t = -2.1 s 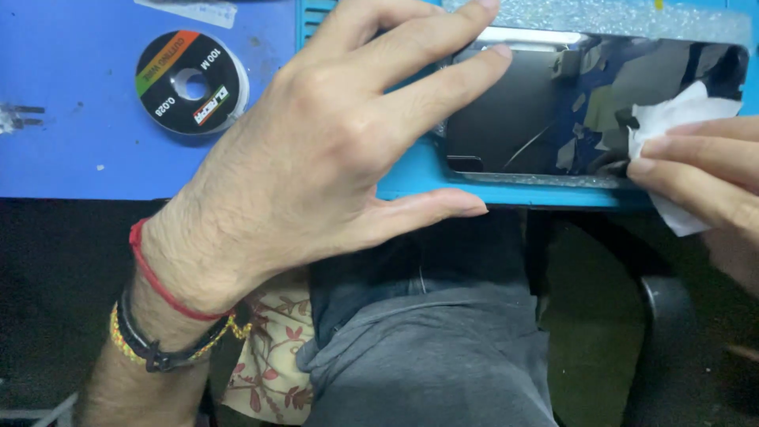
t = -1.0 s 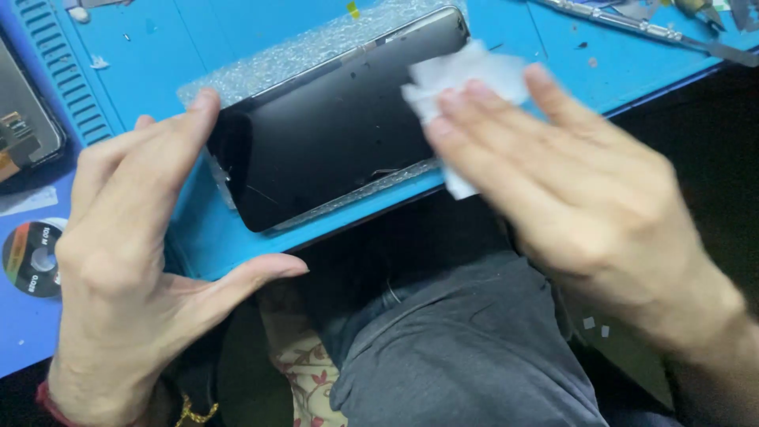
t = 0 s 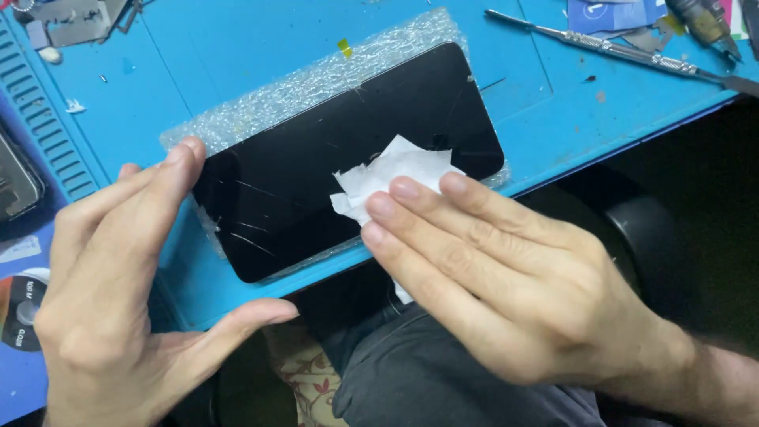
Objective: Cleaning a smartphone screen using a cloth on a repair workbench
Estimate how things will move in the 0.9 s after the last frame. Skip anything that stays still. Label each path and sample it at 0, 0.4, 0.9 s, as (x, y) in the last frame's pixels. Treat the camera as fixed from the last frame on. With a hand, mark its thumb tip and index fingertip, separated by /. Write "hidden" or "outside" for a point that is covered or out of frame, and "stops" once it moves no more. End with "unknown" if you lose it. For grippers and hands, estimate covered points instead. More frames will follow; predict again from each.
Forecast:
white cleaning cloth: (389, 178) (677, 119) (635, 152)
bubble wrap sheet: (338, 146) (338, 146) (357, 139)
left hand: (296, 306)/(188, 159) (294, 290)/(173, 144) (367, 264)/(311, 55)
right hand: (397, 266)/(369, 230) (683, 167)/(674, 101) (716, 138)/(685, 85)

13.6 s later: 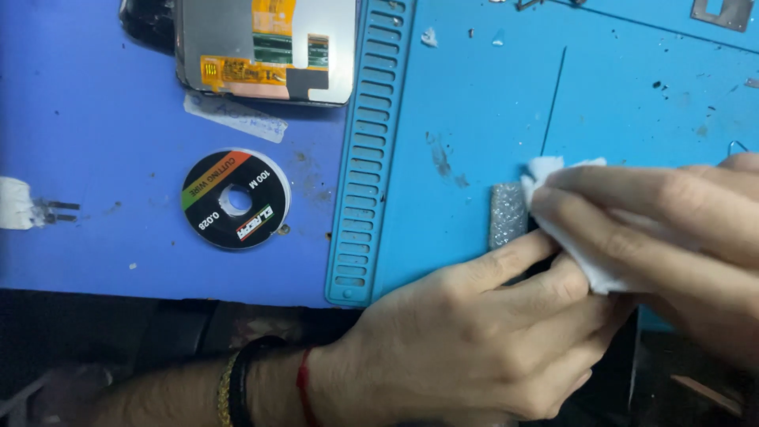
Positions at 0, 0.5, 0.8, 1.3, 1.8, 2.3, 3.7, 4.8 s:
white cleaning cloth: hidden hidden hidden outside outside outside (707, 273) (673, 212)
black cracked smartphone screen: (599, 314) (603, 318) (599, 325) (558, 315) (511, 335) (612, 250) (605, 255) (605, 255)
bubble wrap sheet: (510, 219) (517, 223) (573, 320) (539, 314) (495, 317) (589, 232) stops
left hand: (600, 346)/(618, 296) (624, 367)/(633, 302) outside/(667, 308) outside/(480, 393) (420, 416)/(391, 329) (538, 243)/(547, 122) (603, 322)/(642, 187) (576, 316)/(634, 195)

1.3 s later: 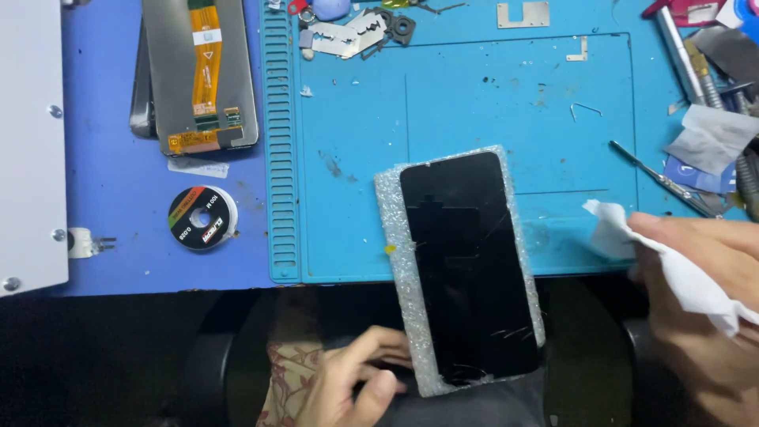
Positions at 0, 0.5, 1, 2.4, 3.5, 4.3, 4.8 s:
white cleaning cloth: (676, 267) (668, 248) (734, 250) (530, 194) (477, 152) (458, 235) (441, 234)
black cracked smartphone screen: (468, 267) (423, 286) (472, 196) (451, 197) stops
bubble wrap sheet: (458, 270) (413, 275) (459, 188) (449, 189) stops
left hand: (392, 375)/(417, 346) (330, 345)/(305, 282) (364, 189)/(357, 111) (452, 247)/(432, 137) (441, 249)/(420, 143) (418, 272)/(379, 137) (390, 274)/(321, 125)
right hand: (650, 237)/(638, 220) (635, 206)/(633, 205) (713, 221)/(717, 199) (521, 254)/(510, 189) (464, 201)/(451, 144) (456, 294)/(434, 232) (434, 295)/(416, 232)

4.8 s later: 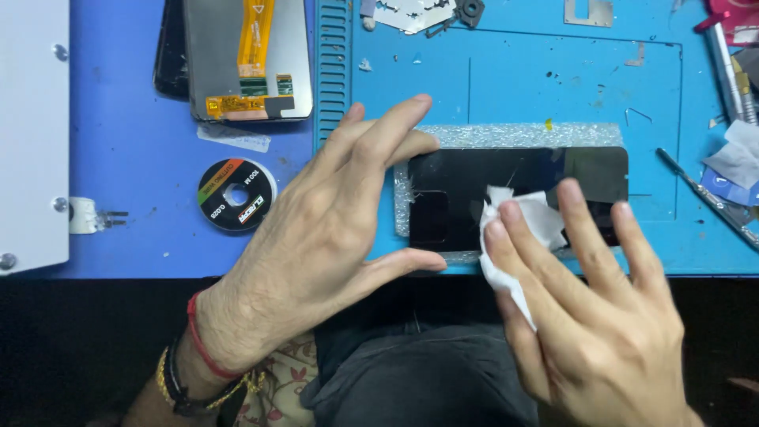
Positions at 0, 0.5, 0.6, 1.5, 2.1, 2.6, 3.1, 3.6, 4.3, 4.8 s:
white cleaning cloth: (517, 231) (483, 184) (481, 231) (443, 224) (430, 237) (439, 233) (538, 415) (688, 254) (547, 233) (447, 208)
left hand: (450, 270)/(420, 105) (449, 274)/(410, 96) (455, 272)/(403, 86) (441, 268)/(372, 77) (430, 258)/(372, 72) (427, 246)/(410, 92) (439, 266)/(415, 93) (451, 265)/(416, 90) (441, 261)/(410, 97) (438, 258)/(408, 97)
right hand: (505, 295)/(490, 229) (468, 247)/(460, 179) (472, 291)/(453, 227) (435, 287)/(416, 220) (430, 279)/(401, 219) (447, 294)/(410, 237) (579, 405)/(523, 382) (643, 285)/(636, 216) (550, 273)/(538, 215) (462, 262)/(438, 198)

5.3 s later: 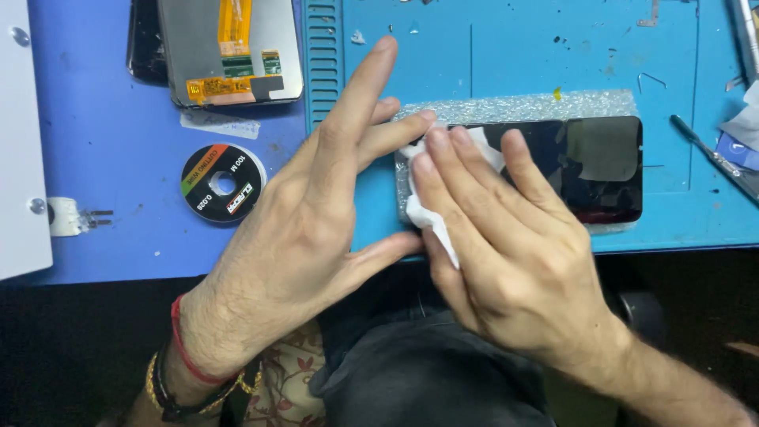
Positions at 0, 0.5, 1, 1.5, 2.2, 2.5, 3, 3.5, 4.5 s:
white cleaning cloth: (436, 178) (463, 159) (492, 156) (453, 156) (449, 174) (449, 160) (463, 167) (448, 167) (443, 165)
left hand: (440, 258)/(384, 73) (449, 258)/(367, 48) (457, 278)/(359, 37) (448, 273)/(351, 40) (449, 266)/(356, 41) (453, 271)/(351, 39) (454, 260)/(367, 43) (446, 260)/(355, 37) (451, 253)/(361, 45)
right hand: (446, 230)/(431, 163) (468, 208)/(453, 142) (487, 195)/(477, 136) (446, 196)/(426, 141) (455, 200)/(433, 146) (443, 203)/(421, 145) (463, 195)/(443, 139) (448, 207)/(431, 145) (450, 214)/(428, 151)

